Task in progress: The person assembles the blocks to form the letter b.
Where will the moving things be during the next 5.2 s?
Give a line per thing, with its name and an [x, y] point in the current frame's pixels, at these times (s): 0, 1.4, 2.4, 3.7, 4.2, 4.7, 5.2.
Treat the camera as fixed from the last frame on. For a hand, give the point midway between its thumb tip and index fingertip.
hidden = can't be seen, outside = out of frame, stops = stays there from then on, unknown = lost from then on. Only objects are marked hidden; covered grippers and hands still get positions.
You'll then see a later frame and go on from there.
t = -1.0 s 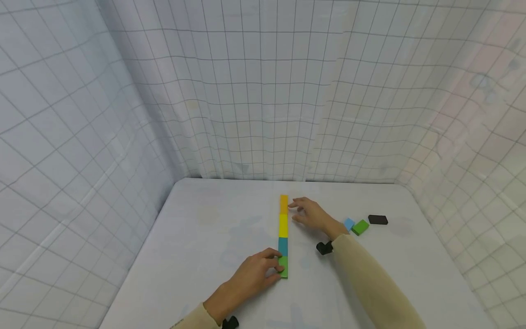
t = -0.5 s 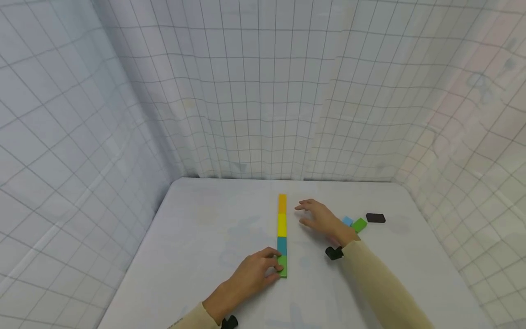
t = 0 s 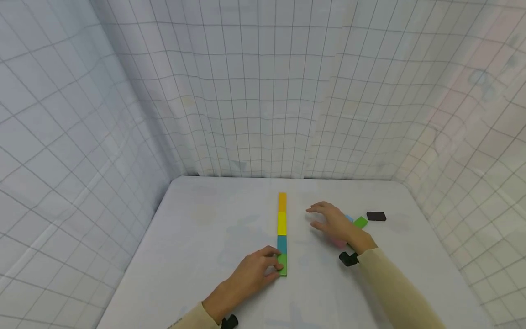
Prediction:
pink block: [339, 243] [334, 236] [332, 235] [317, 230] [312, 228] [305, 228] [300, 225]
right hand: [301, 217] [322, 235] [320, 234] [306, 229] [300, 228] [293, 227] [287, 225]

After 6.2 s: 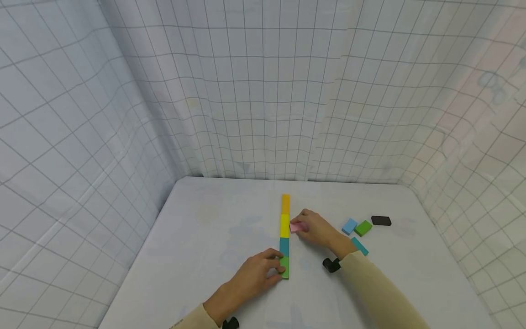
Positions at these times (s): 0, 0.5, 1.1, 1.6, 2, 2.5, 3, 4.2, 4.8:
right hand: [286, 228] [286, 228] [286, 228] [290, 227] [293, 226] [303, 225] [317, 223] [338, 227] [338, 229]

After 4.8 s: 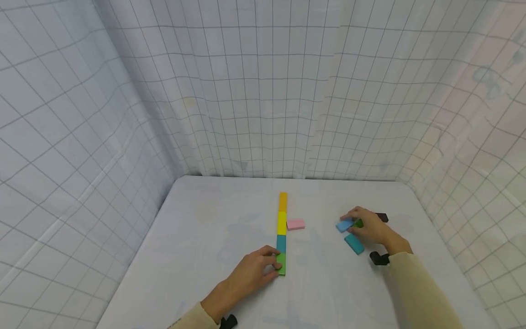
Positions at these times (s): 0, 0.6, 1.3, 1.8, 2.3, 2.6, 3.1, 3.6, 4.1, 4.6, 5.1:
light blue block: [344, 225] [342, 224] [341, 223] [336, 224] [332, 224] [329, 225] [324, 226] [320, 225] [315, 225] stops
right hand: [335, 225] [333, 225] [332, 224] [327, 224] [323, 225] [321, 226] [316, 228] [312, 227] [307, 226] stops

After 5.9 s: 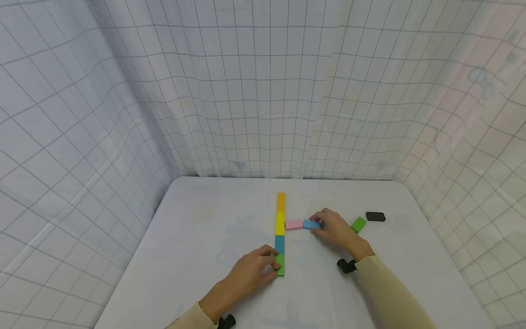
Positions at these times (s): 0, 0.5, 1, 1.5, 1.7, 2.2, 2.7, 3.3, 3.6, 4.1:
right hand: [302, 226] [304, 226] [309, 225] [318, 226] [323, 228] [332, 236] [339, 241] [338, 245] stops

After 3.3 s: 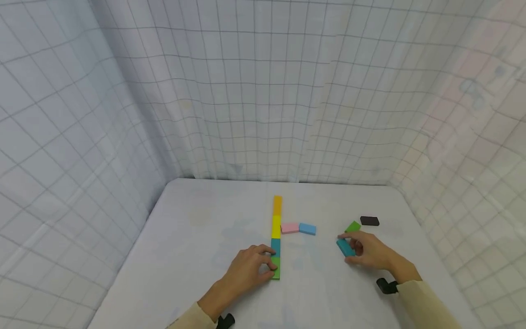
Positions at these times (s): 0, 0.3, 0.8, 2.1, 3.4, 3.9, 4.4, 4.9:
teal block: [346, 249] [345, 249] [345, 249] [332, 246] [321, 243] stops
right hand: [333, 249] [334, 250] [333, 249] [320, 247] [310, 244] stops

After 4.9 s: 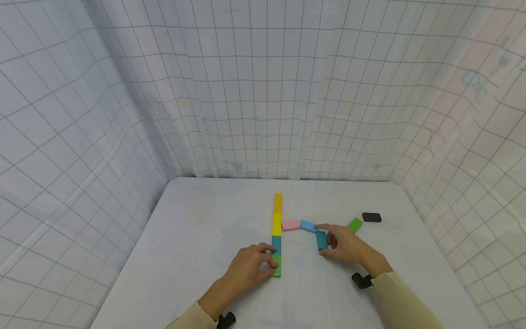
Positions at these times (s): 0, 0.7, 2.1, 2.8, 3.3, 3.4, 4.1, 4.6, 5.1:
right hand: [308, 239] [309, 240] [310, 242] [311, 242] [318, 240] [320, 239] [335, 228] [340, 228] [341, 230]

